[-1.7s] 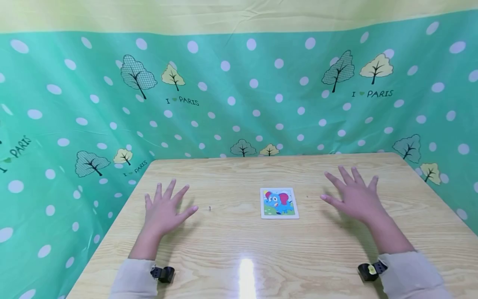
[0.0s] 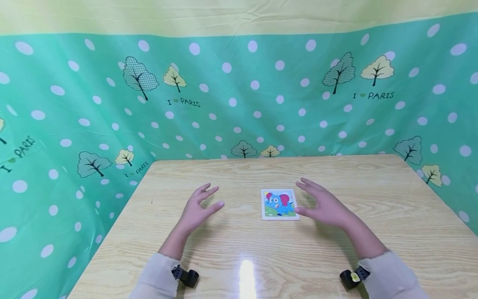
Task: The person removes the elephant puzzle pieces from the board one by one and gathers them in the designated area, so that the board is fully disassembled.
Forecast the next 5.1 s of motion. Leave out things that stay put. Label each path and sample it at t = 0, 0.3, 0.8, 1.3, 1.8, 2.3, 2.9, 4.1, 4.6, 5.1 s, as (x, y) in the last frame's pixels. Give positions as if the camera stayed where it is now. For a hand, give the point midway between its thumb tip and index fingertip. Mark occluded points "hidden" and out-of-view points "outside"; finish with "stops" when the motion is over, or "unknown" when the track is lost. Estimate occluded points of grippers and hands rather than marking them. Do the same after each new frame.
left hand: (217, 196) (223, 196) (233, 198) (241, 200) (249, 201) (257, 198) (262, 196) (264, 200) (264, 197) (264, 195)
right hand: (294, 197) (290, 198) (284, 199) (280, 201) (275, 199) stops

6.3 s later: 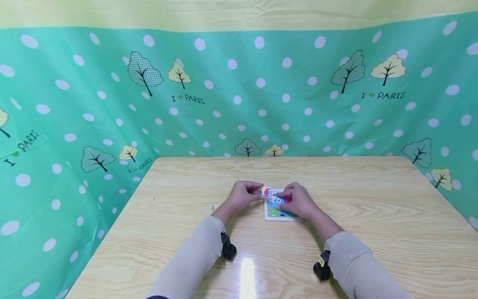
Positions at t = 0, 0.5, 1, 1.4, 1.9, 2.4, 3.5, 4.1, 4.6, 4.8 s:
yellow puzzle piece with red elephant ear: (267, 191) (259, 189) (251, 185) (246, 183) (244, 180) stops
left hand: (262, 193) (254, 189) (247, 186) (242, 183) (238, 181) (236, 179) (238, 179) (236, 180) (239, 183) (240, 186)

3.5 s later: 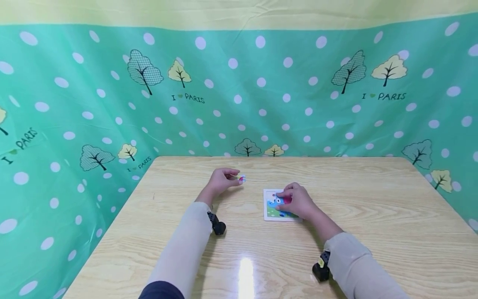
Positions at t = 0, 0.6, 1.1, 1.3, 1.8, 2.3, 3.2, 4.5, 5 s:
left hand: (238, 179) (236, 180) (238, 183) (240, 186) (245, 190) (254, 195) (267, 204) stops

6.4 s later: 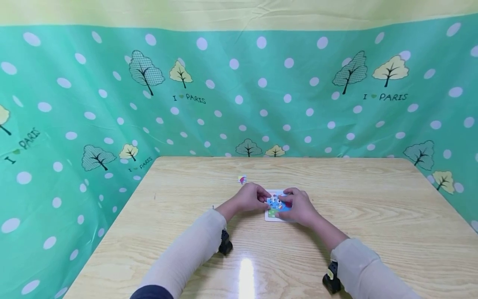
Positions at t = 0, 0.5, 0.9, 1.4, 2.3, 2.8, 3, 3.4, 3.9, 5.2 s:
blue puzzle piece with elephant trunk: (272, 201) (268, 198) (264, 194) (256, 190) (235, 183) (229, 180) stops
left hand: (268, 205) (263, 200) (259, 196) (251, 191) (229, 184) (223, 182) stops

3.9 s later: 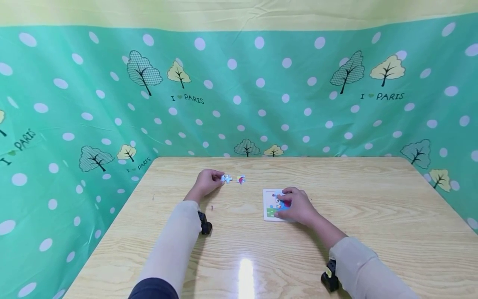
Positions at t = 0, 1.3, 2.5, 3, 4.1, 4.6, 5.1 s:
left hand: (220, 180) (222, 181) (249, 199) (262, 209) (269, 214) stops

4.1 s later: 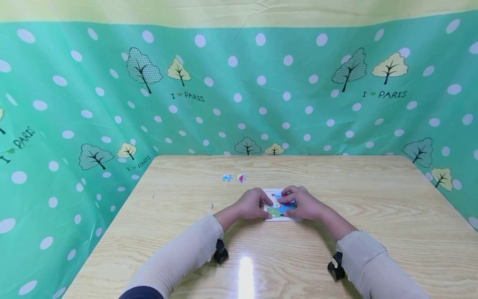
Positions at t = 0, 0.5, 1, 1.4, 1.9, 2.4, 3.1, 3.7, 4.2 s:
green grass puzzle piece: (274, 212) (274, 211) (274, 211) (272, 210) (264, 203) (253, 198) (232, 193) (220, 184) (213, 179)
left hand: (270, 213) (270, 213) (270, 214) (269, 212) (261, 205) (249, 200) (227, 194) (216, 185) (209, 181)

